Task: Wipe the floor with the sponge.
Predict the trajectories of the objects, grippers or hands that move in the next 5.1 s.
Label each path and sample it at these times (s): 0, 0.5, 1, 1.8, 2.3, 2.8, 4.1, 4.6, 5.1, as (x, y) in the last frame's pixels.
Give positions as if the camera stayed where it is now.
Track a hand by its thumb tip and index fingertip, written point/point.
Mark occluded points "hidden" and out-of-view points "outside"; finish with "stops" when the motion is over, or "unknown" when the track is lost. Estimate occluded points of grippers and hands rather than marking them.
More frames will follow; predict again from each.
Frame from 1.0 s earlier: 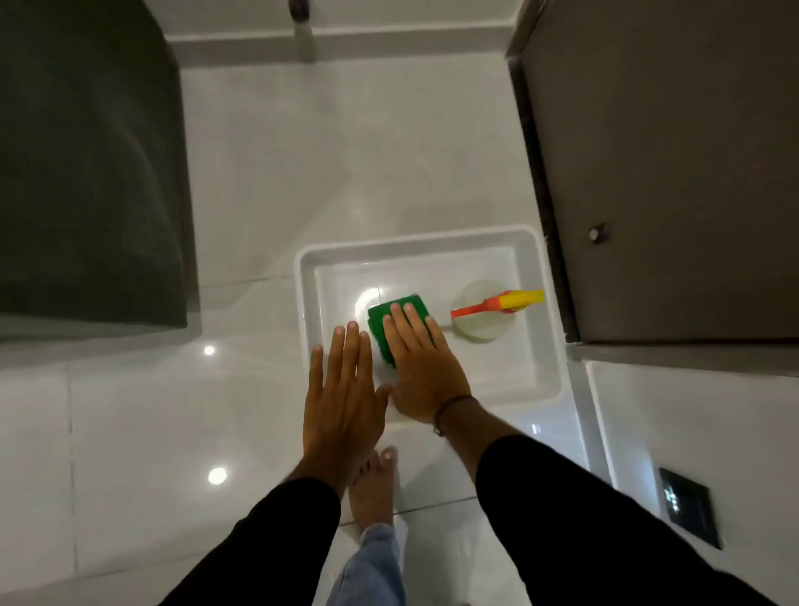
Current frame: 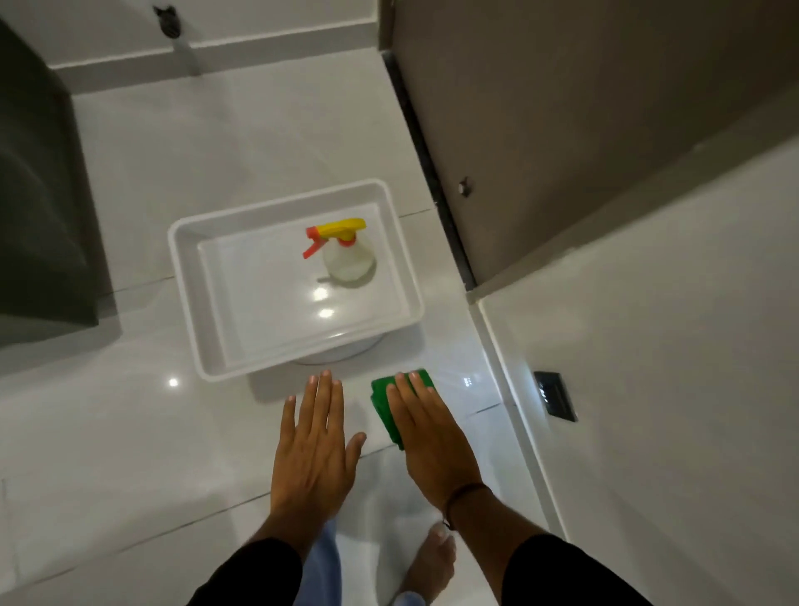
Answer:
green sponge cloth: (402, 404) (455, 421) (458, 360) (471, 357) (495, 423) (513, 479) (474, 368) (481, 386) (484, 398)
left hand: (359, 431)/(327, 396) (430, 415)/(411, 380) (425, 383)/(411, 356) stops
right hand: (406, 444)/(397, 390) (465, 439)/(454, 405) (453, 379)/(455, 348) (464, 371)/(468, 346) (485, 436)/(494, 412) (501, 485)/(512, 466) (468, 379)/(475, 352) (476, 397)/(482, 371) (473, 403)/(481, 377)

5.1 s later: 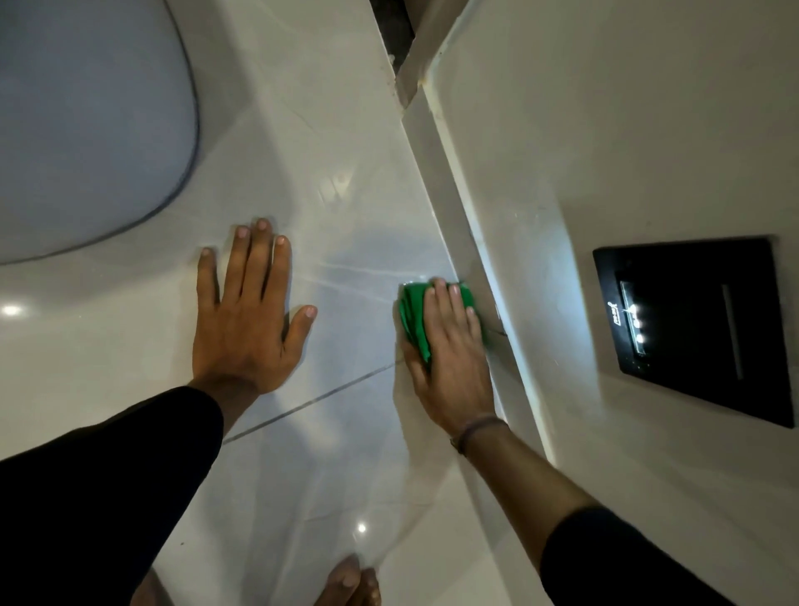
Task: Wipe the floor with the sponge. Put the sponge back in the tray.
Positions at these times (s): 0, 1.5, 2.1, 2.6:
green sponge cloth: (436, 320) (461, 455) hidden hidden
left hand: (301, 300)/(268, 237) (206, 450)/(170, 332) unknown
right hand: (414, 333)/(431, 277) (471, 500)/(475, 425) unknown

